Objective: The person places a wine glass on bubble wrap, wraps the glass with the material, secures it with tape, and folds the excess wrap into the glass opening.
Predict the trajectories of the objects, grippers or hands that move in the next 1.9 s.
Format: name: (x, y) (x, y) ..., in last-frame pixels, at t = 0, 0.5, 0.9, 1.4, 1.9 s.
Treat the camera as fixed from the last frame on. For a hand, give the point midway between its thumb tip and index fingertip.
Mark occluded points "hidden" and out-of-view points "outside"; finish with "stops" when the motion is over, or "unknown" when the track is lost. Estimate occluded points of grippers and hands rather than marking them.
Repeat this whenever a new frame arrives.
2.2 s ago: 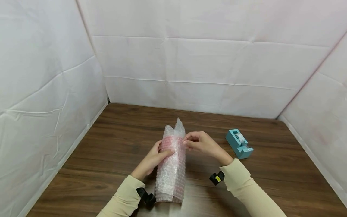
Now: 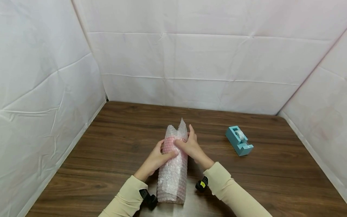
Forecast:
bubble-wrapped red wine glass: (173, 164) (174, 165) (175, 161) (183, 148) (189, 137)
left hand: (173, 144) (173, 144) (175, 141) (183, 130) (187, 127)
right hand: (184, 132) (186, 134) (189, 135) (198, 122) (202, 120)

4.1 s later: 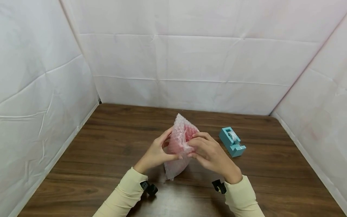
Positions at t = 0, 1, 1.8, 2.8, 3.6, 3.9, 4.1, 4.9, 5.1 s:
bubble-wrapped red wine glass: (179, 148) (180, 149) (181, 150) (182, 152) (183, 155) (184, 153) (183, 153) (181, 145) (179, 138)
left hand: (180, 140) (181, 140) (180, 139) (184, 148) (181, 154) (185, 147) (180, 141) (179, 136) (179, 131)
right hand: (189, 149) (190, 147) (191, 138) (188, 139) (187, 140) (189, 139) (189, 138) (189, 133) (188, 127)

